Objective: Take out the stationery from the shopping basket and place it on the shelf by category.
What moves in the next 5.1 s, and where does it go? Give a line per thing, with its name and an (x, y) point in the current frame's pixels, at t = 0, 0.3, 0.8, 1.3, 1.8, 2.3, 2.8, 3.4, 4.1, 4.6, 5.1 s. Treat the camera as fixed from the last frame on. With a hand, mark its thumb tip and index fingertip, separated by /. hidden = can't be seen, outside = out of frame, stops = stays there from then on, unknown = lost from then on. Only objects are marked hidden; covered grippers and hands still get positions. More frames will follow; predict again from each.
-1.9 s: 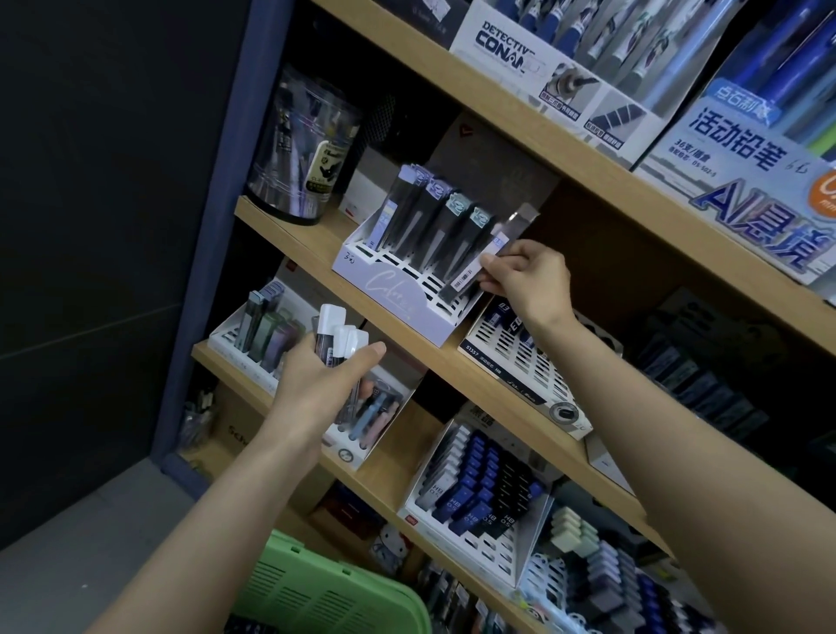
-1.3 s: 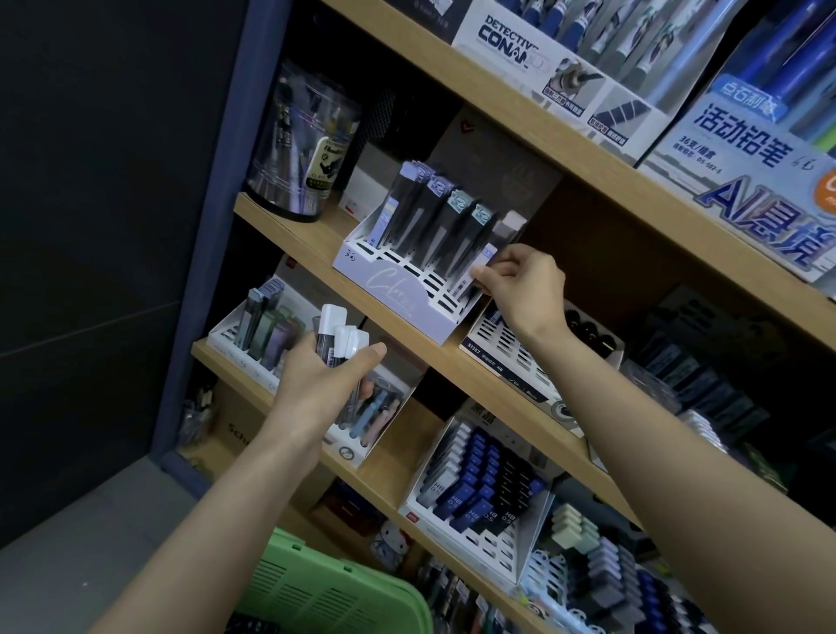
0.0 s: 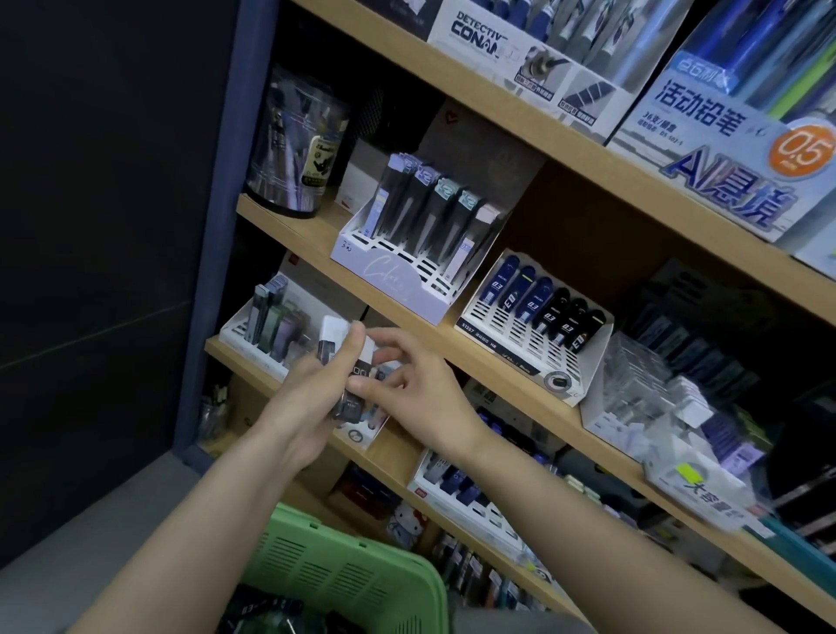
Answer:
bunch of white-capped and clear lead cases: (332, 346) (365, 352) (475, 404) (595, 430) (642, 474) (640, 472) (632, 468) (623, 479) (652, 482) hidden hidden
white-capped lead case: (357, 379) (408, 377) (702, 408) (707, 419) (686, 426) (728, 439) hidden hidden hidden hidden hidden
white-capped lead case: hidden hidden hidden hidden hidden (672, 503) (760, 428) (705, 427) (761, 434) hidden hidden
white-capped lead case: hidden hidden hidden hidden hidden hidden hidden hidden (704, 475) (731, 441) (702, 441)
slim clear lead case: hidden hidden hidden hidden hidden hidden hidden hidden hidden (621, 484) (640, 491)
left hand: (363, 319)/(386, 346) (399, 331)/(414, 354) (505, 394)/(489, 427) (628, 416)/(613, 446) (686, 443)/(669, 461) (660, 423)/(662, 452) (647, 429)/(649, 463) (643, 478)/(644, 472) (692, 479)/(687, 479) (643, 454)/(645, 475) (666, 476)/(668, 489)
right hand: (340, 380)/(357, 333) (395, 370)/(424, 339) (720, 393)/(721, 382) (723, 408)/(718, 393) (696, 413)/(705, 403) (654, 501)/(681, 462) (766, 411)/(796, 408) (709, 418)/(705, 397) (713, 463)/(733, 452) (723, 420)/(746, 411) (700, 425)/(699, 408)

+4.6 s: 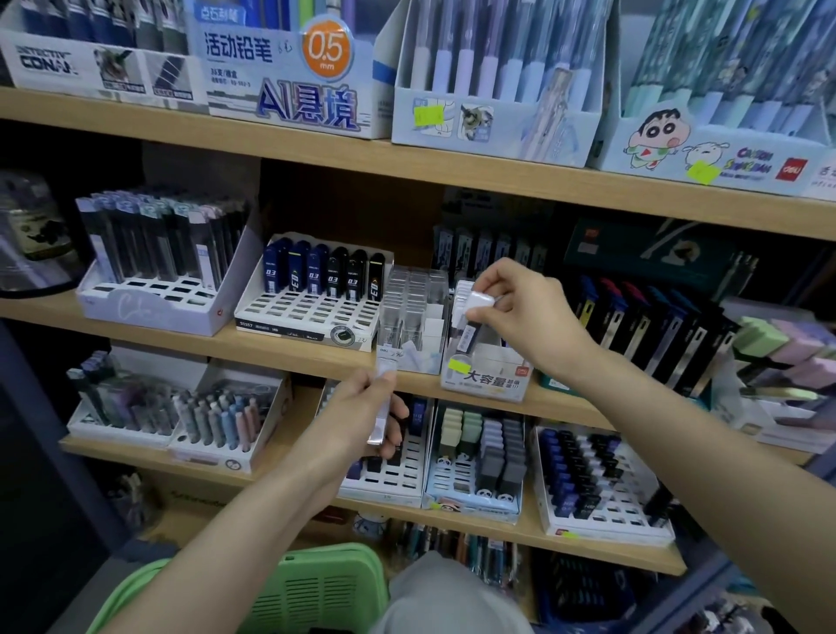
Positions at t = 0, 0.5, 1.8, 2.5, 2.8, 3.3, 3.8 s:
slim clear lead case: (381, 405) (390, 405) (466, 275) (438, 292) (437, 296) hidden hidden
left hand: (393, 370)/(405, 388) (407, 381)/(420, 391) (421, 309)/(430, 305) (418, 327)/(431, 292) (418, 326)/(424, 292) (357, 361)/(361, 344) (407, 343)/(426, 294)
right hand: (465, 307)/(475, 290) (457, 319)/(456, 305) (475, 269)/(478, 260) (440, 279)/(435, 275) (442, 272)/(436, 272) (401, 288)/(407, 278) (459, 315)/(466, 311)

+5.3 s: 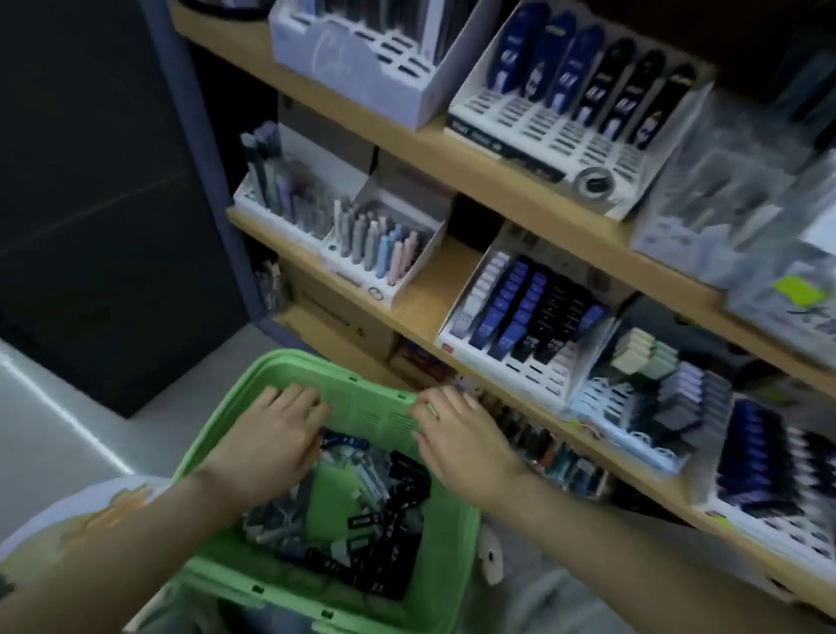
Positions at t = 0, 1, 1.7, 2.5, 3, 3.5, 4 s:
bunch of blue and black lead cases: hidden hidden (310, 475) (319, 462) (298, 463) (297, 452) (287, 455)
black lead case: hidden hidden hidden hidden hidden (339, 533) (336, 491)
left hand: (314, 443)/(310, 431) (315, 494)/(294, 475) (317, 485)/(308, 487) (333, 460)/(336, 466) (307, 463)/(311, 472) (307, 454)/(306, 459) (299, 460)/(302, 464)
right hand: (416, 443)/(417, 424) (354, 519)/(373, 482) (343, 485)/(354, 484) (328, 442)/(328, 456) (347, 482)/(350, 465) (326, 549)/(343, 527) (342, 497)/(344, 498)

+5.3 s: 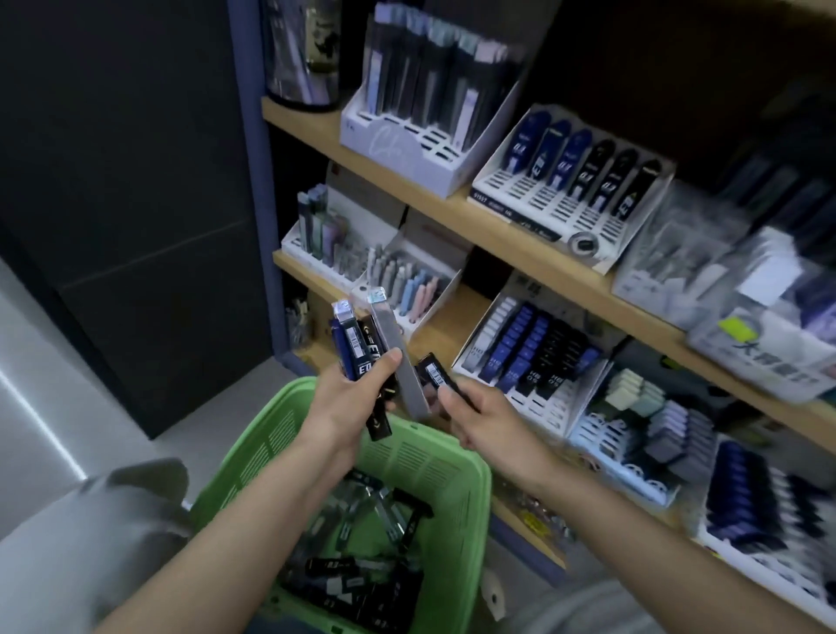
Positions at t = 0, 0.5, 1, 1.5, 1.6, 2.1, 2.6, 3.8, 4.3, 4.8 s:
bunch of blue and black lead cases: (358, 356) (380, 263) (425, 258) (431, 263) (433, 264) (442, 266) (437, 269) (444, 286) (349, 191) (286, 176)
black lead case: (441, 382) (556, 201) (640, 183) (636, 182) (635, 186) (633, 188) stops
green-capped translucent lead case: (397, 353) (421, 263) (468, 266) (474, 270) (474, 273) (483, 279) (479, 282) (509, 266) (449, 138) (426, 74)
blue lead case: hidden hidden hidden hidden hidden hidden hidden hidden (372, 171) (306, 156)
left hand: (400, 346)/(395, 357) (420, 254)/(419, 258) (461, 257)/(461, 254) (468, 261)/(467, 258) (470, 262)/(469, 259) (478, 265)/(475, 257) (475, 269)/(471, 260) (480, 299)/(477, 287) (384, 193)/(377, 183) (321, 178)/(309, 171)
right hand: (437, 386)/(423, 400) (563, 190)/(567, 181) (657, 170)/(660, 152) (637, 176)/(631, 174) (642, 172)/(633, 174) (642, 182)/(647, 157) (637, 179)/(646, 152) (480, 219)/(464, 229) (436, 106)/(431, 132) (394, 31)/(389, 63)

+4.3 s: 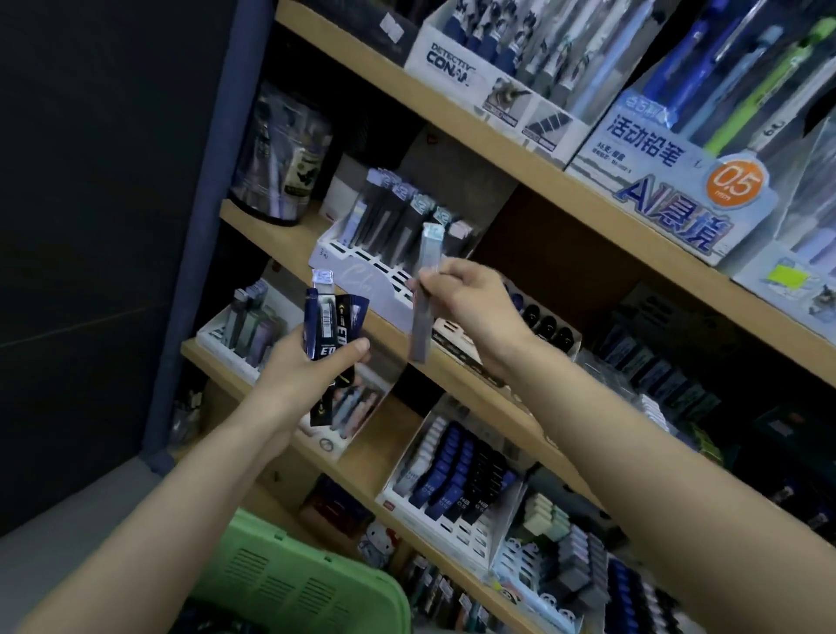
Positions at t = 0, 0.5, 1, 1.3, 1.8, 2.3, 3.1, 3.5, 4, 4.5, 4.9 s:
bunch of blue and black lead cases: (330, 329) (263, 304) (269, 307) (267, 306) (284, 317) (290, 319) (301, 327) (290, 317) (341, 349) (366, 364) (370, 367)
green-capped translucent lead case: (425, 293) (404, 233) (424, 231) (429, 229) (420, 241) stops
blue lead case: (357, 315) (287, 288) (291, 291) (289, 290) (307, 302) (312, 305) (347, 318) (343, 350) (467, 330) (496, 304) (486, 305)
black lead case: hidden hidden hidden hidden hidden hidden (319, 319) (307, 312) (359, 347) (383, 361) (385, 364)
left hand: (365, 337)/(360, 327) (302, 311)/(291, 304) (302, 315)/(298, 315) (300, 316)/(296, 312) (317, 325)/(308, 322) (320, 325)/(313, 322) (336, 334)/(337, 336) (328, 326)/(322, 327) (373, 365)/(364, 361) (398, 377)/(387, 378) (400, 381)/(391, 379)
right hand: (424, 273)/(414, 289) (390, 200)/(381, 222) (424, 208)/(458, 174) (440, 200)/(463, 175) (428, 220)/(437, 204) (440, 214)/(443, 207) (341, 306)/(339, 316) (348, 366)/(350, 346) (453, 332)/(473, 305) (507, 289)/(510, 281) (497, 292)/(499, 277)

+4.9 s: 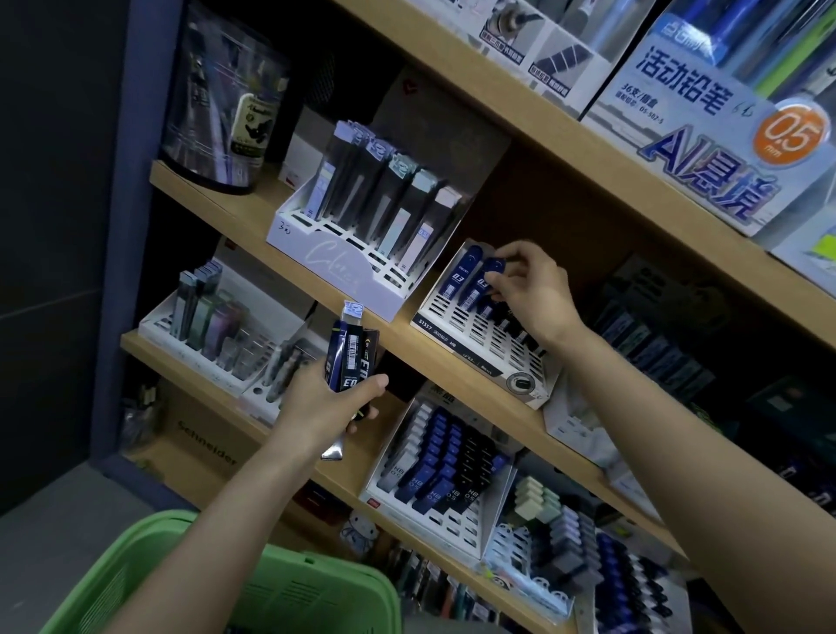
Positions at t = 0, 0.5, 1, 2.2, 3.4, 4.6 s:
bunch of blue and black lead cases: (349, 362) (352, 364) (354, 366) (377, 383) (373, 389) (371, 388)
black lead case: (367, 358) (370, 362) (374, 362) (424, 401) (520, 311) (518, 310)
left hand: (385, 377)/(375, 375) (386, 379)/(376, 375) (388, 377)/(379, 373) (419, 399)/(416, 393) (410, 404)/(403, 398) (407, 403)/(402, 397)
right hand: (490, 269)/(493, 252) (495, 264)/(484, 247) (490, 274)/(500, 253) (428, 415)/(434, 400) (520, 304)/(519, 293) (522, 303)/(536, 278)

